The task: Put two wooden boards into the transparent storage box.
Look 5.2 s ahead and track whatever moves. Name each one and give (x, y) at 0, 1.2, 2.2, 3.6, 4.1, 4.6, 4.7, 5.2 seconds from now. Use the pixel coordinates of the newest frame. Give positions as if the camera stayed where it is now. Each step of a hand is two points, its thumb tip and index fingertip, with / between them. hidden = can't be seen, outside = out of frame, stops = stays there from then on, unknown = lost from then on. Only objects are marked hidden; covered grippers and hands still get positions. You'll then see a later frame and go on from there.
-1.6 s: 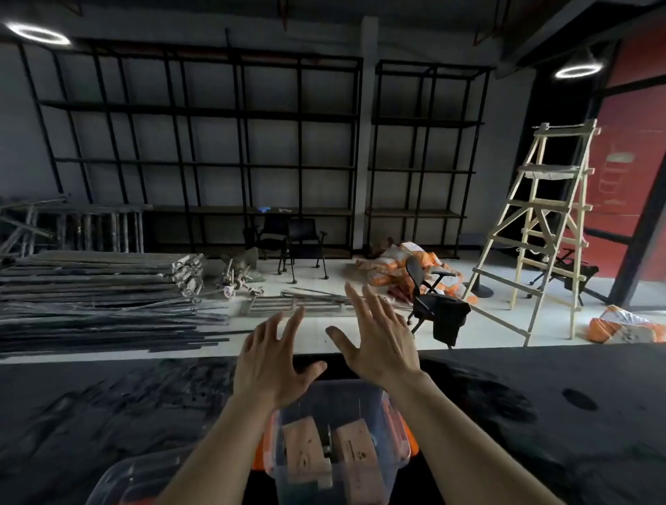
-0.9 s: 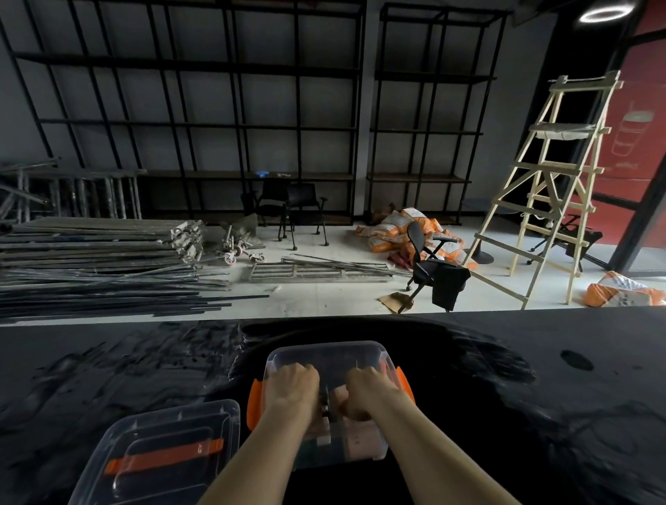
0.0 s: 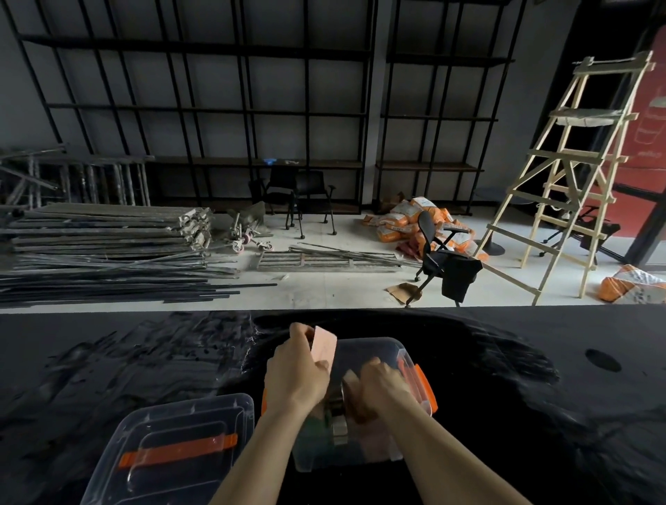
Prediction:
transparent storage box with orange latches: (352, 401) (352, 401) (352, 401) (352, 401) (339, 399) stops
small wooden board: (323, 349) (338, 314) (335, 331) (341, 355) (379, 383) (375, 411) (378, 411) (386, 429)
small wooden board: (356, 401) (360, 337) (343, 350) (354, 389) (385, 413) (379, 441) (379, 442) (383, 445)
left hand: (321, 358)/(309, 330) (331, 333)/(310, 307) (287, 312)/(300, 303) (344, 356)/(334, 349) (371, 366)/(338, 370) (349, 411)/(350, 415) (352, 397)/(365, 422) (388, 418)/(379, 420)
right hand: (357, 376)/(370, 375) (356, 332)/(360, 324) (367, 318)/(363, 337) (399, 320)/(404, 329) (397, 350)/(395, 367) (399, 348)/(396, 369) (400, 349)/(395, 368) (400, 349)/(396, 362)

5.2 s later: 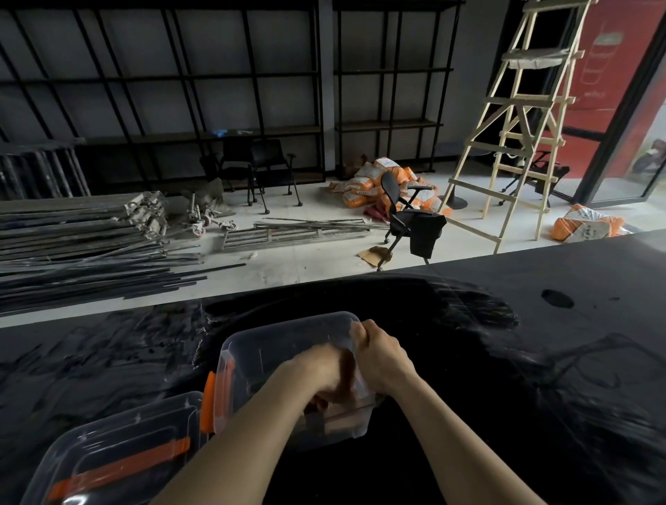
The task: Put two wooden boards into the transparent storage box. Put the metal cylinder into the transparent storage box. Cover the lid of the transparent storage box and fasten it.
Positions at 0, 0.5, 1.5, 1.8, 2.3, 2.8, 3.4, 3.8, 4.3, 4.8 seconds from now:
clear lid with orange handle: (120, 463) (120, 463) (120, 463) (120, 463) (120, 463) (120, 463) (120, 463) (120, 463) (124, 471) (74, 465)
small wooden board: (343, 409) (344, 396) (328, 405) stops
metal cylinder: (267, 388) (267, 388) (263, 376) (260, 375) (260, 375) (260, 375) (196, 397) (260, 375) stops
green bottle with white cap: (254, 427) (254, 427) (254, 427) (254, 427) (241, 442) (237, 439) (244, 442) stops
left hand: (350, 392)/(341, 396) (353, 428)/(346, 411) (263, 379)/(264, 367) (244, 359)/(217, 335) (231, 361)/(230, 348) (231, 365)/(231, 348) (155, 396)/(148, 377) (176, 367)/(154, 348) (25, 488)/(7, 502) outside
right hand: (357, 320)/(356, 333) (356, 321)/(355, 335) (354, 319)/(355, 338) (352, 325)/(361, 311) (272, 394)/(287, 407) (267, 418)/(282, 386) (170, 387)/(196, 413) (208, 336)/(216, 349) (118, 469)/(176, 420) (112, 451)/(139, 426)

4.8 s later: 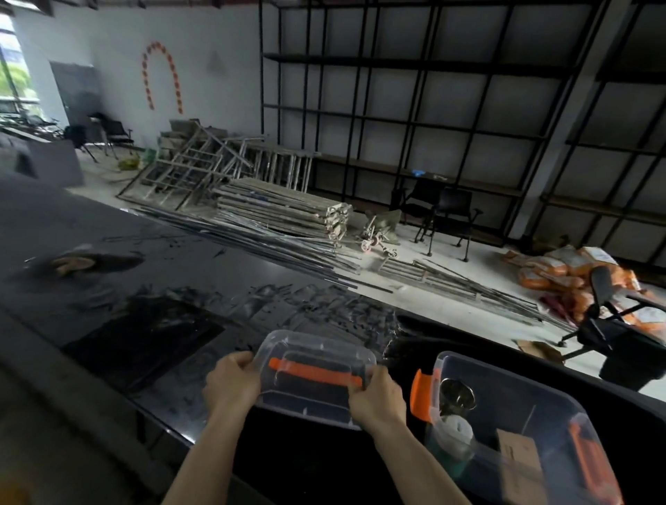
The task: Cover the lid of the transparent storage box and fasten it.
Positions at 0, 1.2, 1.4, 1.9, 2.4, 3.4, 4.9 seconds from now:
transparent storage box with orange latches: (512, 437) (512, 437) (512, 437) (512, 437) (512, 437) (502, 428) (550, 462)
clear lid with orange handle: (314, 375) (530, 342) (533, 321) (531, 350) (519, 399) (511, 395) (561, 429)
small wooden board: (520, 465) (520, 465) (520, 465) (520, 465) (520, 465) (520, 465) outside
metal cylinder: (456, 399) (456, 399) (456, 399) (456, 399) (456, 399) (456, 399) (510, 412)
green bottle with white cap: (451, 445) (451, 445) (451, 445) (451, 445) (451, 445) (451, 445) (619, 445)
left hand: (253, 365)/(255, 355) (447, 328)/(450, 311) (446, 319)/(458, 301) (458, 318)/(447, 300) (464, 368)/(452, 335) (454, 360)/(419, 344) (510, 382)/(498, 366)
right hand: (353, 382)/(364, 377) (612, 382)/(623, 369) (636, 347)/(631, 345) (632, 347)/(620, 356) (600, 397)/(599, 414) (588, 400)/(618, 406) (656, 446)/(658, 440)

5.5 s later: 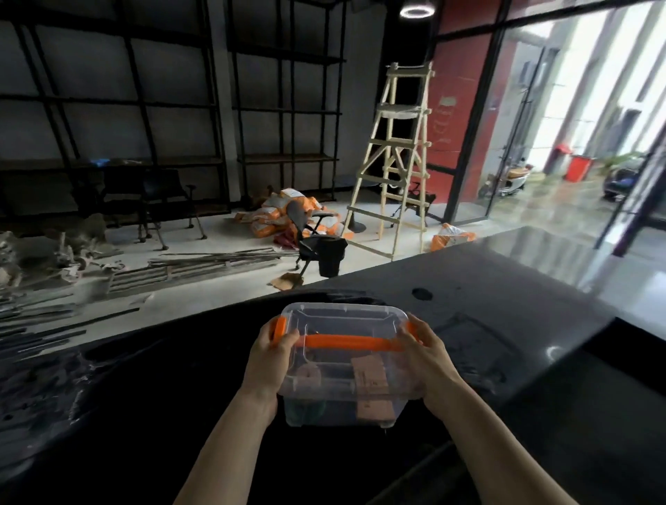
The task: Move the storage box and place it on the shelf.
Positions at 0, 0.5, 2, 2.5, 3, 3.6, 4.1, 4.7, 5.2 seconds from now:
transparent storage box with orange latches: (343, 375) outside outside outside outside outside outside outside outside
clear lid with orange handle: (344, 343) outside outside outside outside outside outside outside outside
small wooden board: (371, 385) outside outside outside outside outside outside outside outside
metal cylinder: (308, 356) outside outside outside outside outside outside outside outside
green bottle with white cap: (307, 394) outside outside outside outside outside outside outside outside
left hand: (297, 326)/(294, 319) outside/(664, 487) outside outside outside outside outside outside outside
right hand: (396, 320)/(396, 317) outside outside outside outside outside outside outside outside

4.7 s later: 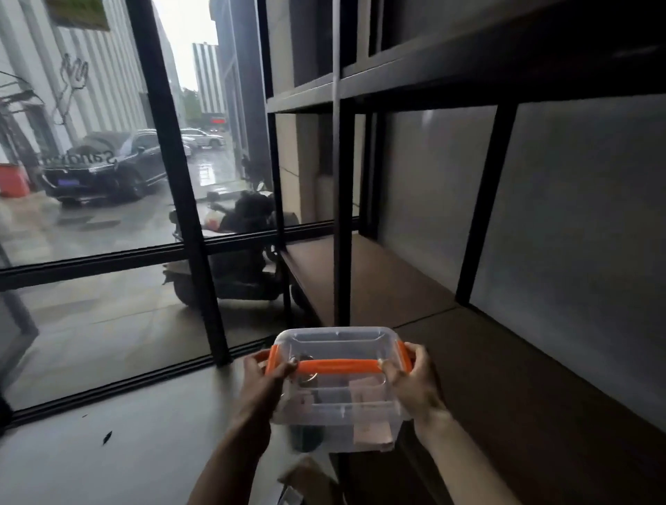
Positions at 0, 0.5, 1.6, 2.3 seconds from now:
transparent storage box with orange latches: (339, 399) (450, 388) outside outside
clear lid with orange handle: (339, 367) (456, 370) outside outside
small wooden board: (370, 411) (476, 404) outside outside
metal cylinder: (306, 376) (432, 354) (534, 481) (532, 470)
green bottle with white cap: (305, 422) (418, 381) (507, 500) (506, 496)
left hand: (300, 355)/(278, 353) (429, 359)/(423, 341) (500, 481)/(510, 438) (506, 463)/(506, 424)
right hand: (383, 360)/(399, 343) (500, 386)/(549, 389) outside outside

